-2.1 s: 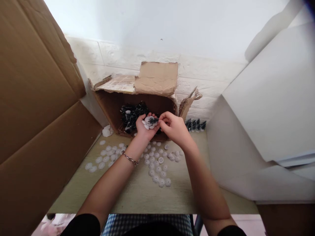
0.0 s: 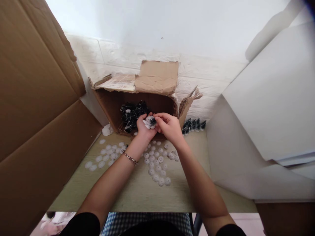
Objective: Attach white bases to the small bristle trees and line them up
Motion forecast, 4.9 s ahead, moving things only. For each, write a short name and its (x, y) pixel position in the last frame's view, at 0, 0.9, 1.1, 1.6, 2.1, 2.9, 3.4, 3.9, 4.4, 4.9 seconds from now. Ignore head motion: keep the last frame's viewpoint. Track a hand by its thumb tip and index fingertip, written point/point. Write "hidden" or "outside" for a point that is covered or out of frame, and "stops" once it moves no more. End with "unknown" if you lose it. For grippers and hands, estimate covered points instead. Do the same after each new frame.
small green bristle tree: (153, 122) (152, 122) (153, 123) (153, 122) (152, 122) (151, 123) (151, 123) (150, 126) (150, 128) (149, 130)
right hand: (158, 118)/(153, 118) (157, 117)/(154, 119) (158, 116)/(153, 117) (159, 116)/(154, 116) (158, 116)/(153, 117) (156, 117)/(152, 119) (156, 117)/(152, 118) (155, 125)/(149, 123) (153, 134)/(147, 121) (152, 138)/(145, 122)

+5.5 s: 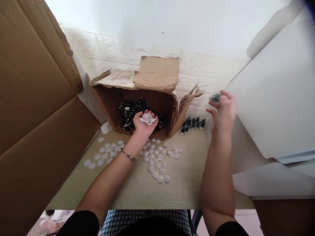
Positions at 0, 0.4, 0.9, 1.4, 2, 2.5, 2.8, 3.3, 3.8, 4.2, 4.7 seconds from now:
handful of white round bases: (147, 119) (148, 119) (146, 118) (145, 117) (146, 118) (147, 118) (147, 119) (147, 118) (143, 115) (140, 113) (138, 113)
small green bristle tree: (215, 98) (207, 113) (203, 121) (193, 128) (192, 127) (191, 128) (190, 128) stops
left hand: (143, 113)/(145, 111) (144, 113)/(146, 111) (141, 112)/(144, 110) (141, 112)/(143, 110) (142, 112)/(144, 111) (143, 112)/(145, 111) (143, 112)/(145, 111) (142, 112)/(145, 110) (138, 108)/(141, 107) (135, 106)/(138, 104) (134, 106)/(136, 104)
right hand: (224, 99)/(222, 90) (203, 109)/(210, 107) (195, 121)/(204, 117) (190, 125)/(196, 124) (192, 124)/(193, 124) (192, 125)/(194, 124) (189, 124)/(194, 123) (190, 124)/(195, 122) (196, 119)/(199, 126) (159, 131)/(157, 118) (158, 130)/(156, 119)

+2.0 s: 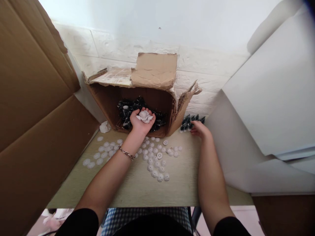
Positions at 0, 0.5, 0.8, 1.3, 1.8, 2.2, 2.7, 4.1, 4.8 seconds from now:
handful of white round bases: (145, 117) (145, 117) (145, 117) (145, 117) (141, 114) (138, 112) stops
left hand: (140, 110)/(142, 109) (141, 111)/(143, 109) (141, 111)/(143, 109) (141, 110)/(143, 109) (137, 107)/(139, 105) (133, 105)/(135, 103) (132, 105)/(134, 102) (133, 106)/(134, 104) (134, 107)/(135, 105)
right hand: (191, 122)/(193, 122) (191, 123)/(194, 122) (189, 123)/(193, 121) (190, 122)/(194, 120) (194, 116)/(198, 124) (157, 129)/(156, 117) (157, 129)/(155, 118) (157, 131)/(155, 130) (155, 126)/(154, 125)

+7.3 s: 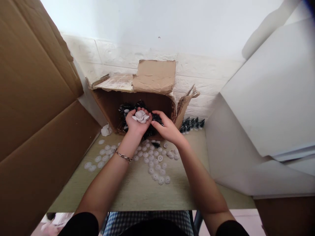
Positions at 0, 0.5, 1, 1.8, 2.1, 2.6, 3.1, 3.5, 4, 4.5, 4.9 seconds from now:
handful of white round bases: (140, 117) (141, 116) (141, 117) (143, 118) (145, 118) (146, 119) stops
left hand: (136, 111)/(138, 109) (136, 110)/(138, 108) (137, 110)/(138, 108) (139, 111)/(141, 109) (141, 112)/(142, 110) (143, 113)/(144, 111) (144, 113)/(145, 111) (145, 113)/(145, 111) stops
right hand: (154, 121)/(152, 112) (155, 126)/(152, 110) (158, 119)/(152, 112) (157, 121)/(155, 110) (158, 118)/(156, 106) (158, 118)/(157, 108) (155, 120)/(153, 112) (157, 119)/(155, 111) (155, 121)/(152, 112) (155, 120)/(153, 112) (158, 119)/(155, 112)

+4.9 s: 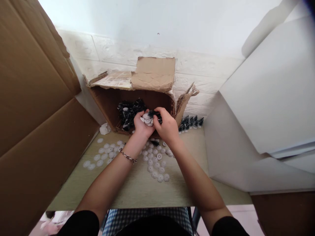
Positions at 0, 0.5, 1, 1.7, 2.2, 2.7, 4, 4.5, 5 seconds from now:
small green bristle tree: (152, 113) (151, 114) (150, 115) (150, 118) (148, 122) (147, 124) (194, 126) stops
small green bristle tree: (159, 118) (159, 119) (158, 123) (161, 119) (158, 124) (158, 127) hidden hidden hidden
right hand: (157, 117)/(153, 110) (157, 118)/(152, 108) (155, 119)/(148, 109) (153, 119)/(149, 111) (149, 129)/(150, 110) (150, 133)/(144, 114) (193, 123)/(196, 124) (192, 124)/(193, 127) (192, 123)/(192, 125)

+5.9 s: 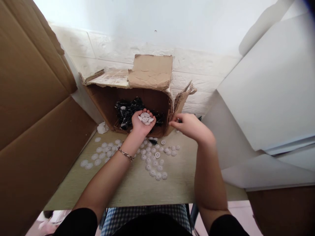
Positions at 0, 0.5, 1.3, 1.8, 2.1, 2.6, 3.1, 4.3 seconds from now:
small green bristle tree: hidden (155, 121) (155, 122) (160, 113) (153, 113) (149, 114) (151, 113) (147, 119)
right hand: (171, 122)/(174, 125) (152, 120)/(151, 117) (150, 121)/(147, 117) (156, 115)/(158, 108) (149, 115)/(149, 110) (147, 117)/(147, 110) (148, 116)/(147, 110) (150, 114)/(145, 116)

